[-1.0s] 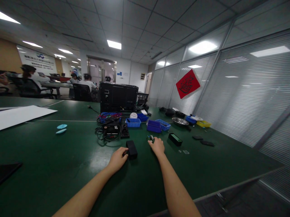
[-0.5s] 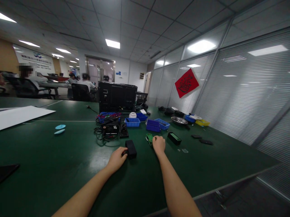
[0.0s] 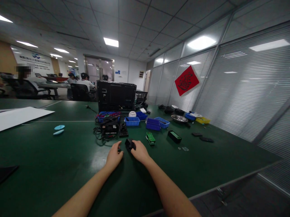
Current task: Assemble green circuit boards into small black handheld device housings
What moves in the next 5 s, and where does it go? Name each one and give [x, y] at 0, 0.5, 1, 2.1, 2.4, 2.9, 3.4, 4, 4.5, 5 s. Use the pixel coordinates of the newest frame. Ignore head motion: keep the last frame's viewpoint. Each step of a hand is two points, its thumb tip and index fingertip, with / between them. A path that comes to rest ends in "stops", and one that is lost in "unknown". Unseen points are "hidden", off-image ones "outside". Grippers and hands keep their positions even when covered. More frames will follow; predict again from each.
black handheld device housing: [130, 145] [134, 151] [134, 152] [135, 154] [134, 154] [134, 153] [132, 151] [128, 146] [121, 148] [119, 150]
green circuit board with small screen: [150, 138] [149, 138] [147, 138] [136, 146] [135, 146] [134, 149] [132, 149] hidden hidden hidden
left hand: [121, 152]/[122, 141] [128, 157]/[127, 145] [128, 157]/[128, 145] [128, 157]/[128, 146] [128, 157]/[128, 146] [128, 157]/[128, 146] [125, 155]/[127, 145] [120, 151]/[123, 141] [114, 152]/[119, 142] [114, 146]/[117, 143]
right hand: [133, 149]/[131, 142] [150, 136]/[153, 135] [146, 140]/[150, 139] [141, 150]/[137, 143] [140, 151]/[136, 144] [138, 151]/[136, 145] [136, 149]/[135, 146] [133, 152]/[130, 143] [125, 153]/[123, 146] [118, 165]/[119, 150]

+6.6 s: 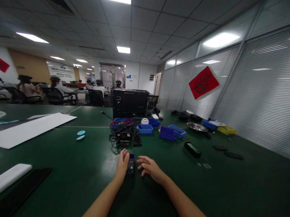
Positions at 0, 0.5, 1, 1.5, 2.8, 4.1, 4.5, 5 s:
black handheld device housing: hidden [128, 161] [95, 155] [90, 152] [90, 151] [137, 156] [142, 155] [159, 150]
right hand: [142, 165]/[139, 157] [141, 165]/[138, 158] [140, 166]/[137, 160] [140, 167]/[137, 163] [139, 168]/[136, 174] [142, 157]/[139, 154] [146, 160]/[145, 149] [159, 154]/[163, 146]

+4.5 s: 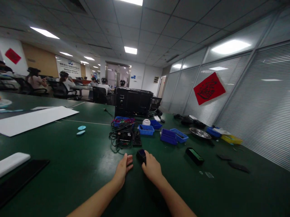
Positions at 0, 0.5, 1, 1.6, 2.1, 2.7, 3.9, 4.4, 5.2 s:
black handheld device housing: [141, 157] [160, 153] [163, 146] [143, 162] [148, 168] stops
green circuit board with small screen: hidden hidden [162, 158] [162, 158] [163, 153] [164, 158] [164, 153] [154, 154] [151, 158]
left hand: [127, 154]/[133, 156] [131, 156]/[135, 161] [132, 157]/[136, 162] [137, 166]/[137, 152] [143, 159]/[143, 154] [140, 160]/[141, 154] [145, 168]/[145, 155] stops
right hand: [145, 163]/[145, 151] [159, 157]/[164, 149] [168, 147]/[172, 142] [151, 156]/[148, 158] [159, 152]/[160, 151] [164, 153]/[165, 151] [164, 156]/[166, 153] [158, 155]/[156, 149] [154, 162]/[152, 154]

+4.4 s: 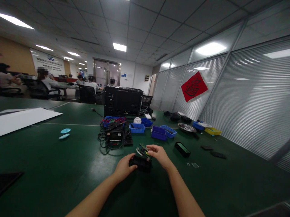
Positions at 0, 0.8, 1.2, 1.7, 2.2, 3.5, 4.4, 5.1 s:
black handheld device housing: [140, 164] [140, 163] [140, 162] [139, 161] [150, 151] [142, 151] [140, 156] [127, 157]
green circuit board with small screen: [144, 151] [141, 156] [141, 157] [141, 159] [150, 149] hidden hidden hidden
left hand: [135, 167]/[135, 154] [134, 166]/[135, 154] [134, 166]/[135, 154] [133, 165]/[134, 152] [131, 161]/[133, 153] [131, 161]/[133, 155] [132, 159]/[132, 152] [127, 163]/[127, 150]
right hand: [148, 153]/[146, 146] [144, 160]/[142, 152] [144, 161]/[142, 153] [144, 165]/[141, 154] [149, 153]/[153, 151] [146, 156]/[145, 149] [145, 152]/[142, 152] [134, 164]/[131, 161]

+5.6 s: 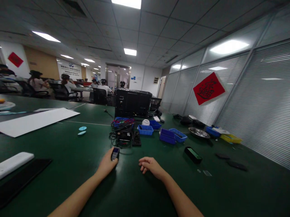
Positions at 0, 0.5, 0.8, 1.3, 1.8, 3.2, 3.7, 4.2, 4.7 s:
black handheld device housing: [116, 154] [87, 147] [87, 146] [92, 148] [97, 150] [117, 158] [137, 159] [143, 157] [158, 151]
left hand: [116, 158]/[114, 147] [90, 147]/[82, 141] [91, 146]/[82, 142] [93, 150]/[88, 145] [99, 152]/[94, 145] [119, 161]/[119, 152] [138, 166]/[135, 151] [136, 169]/[139, 156] [132, 164]/[135, 159]
right hand: [142, 164]/[139, 162] [141, 163]/[139, 162] [141, 162]/[139, 161] [141, 163]/[138, 161] [141, 163]/[138, 162] [141, 163]/[138, 162] [142, 157]/[141, 154] [145, 162]/[147, 149] [158, 155]/[163, 146]

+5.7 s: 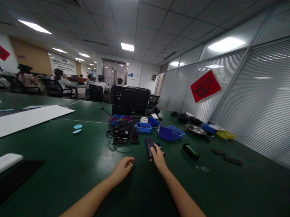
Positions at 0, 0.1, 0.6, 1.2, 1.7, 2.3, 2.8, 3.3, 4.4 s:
black handheld device housing: [150, 147] [147, 151] [142, 154] [144, 156] [145, 159] [148, 162] stops
left hand: [132, 164]/[135, 161] [132, 164]/[135, 161] [131, 165]/[135, 161] [132, 165]/[136, 161] [137, 166]/[138, 150] [144, 164]/[145, 163] [144, 164]/[145, 162] [144, 164]/[145, 162] [143, 168]/[143, 156]
right hand: [152, 147]/[153, 143] [149, 150]/[149, 146] [144, 161]/[145, 147] [145, 158]/[146, 149] [149, 153]/[152, 159] [160, 151]/[160, 146] [162, 151]/[164, 146] [163, 148]/[163, 148] [158, 150]/[156, 145]

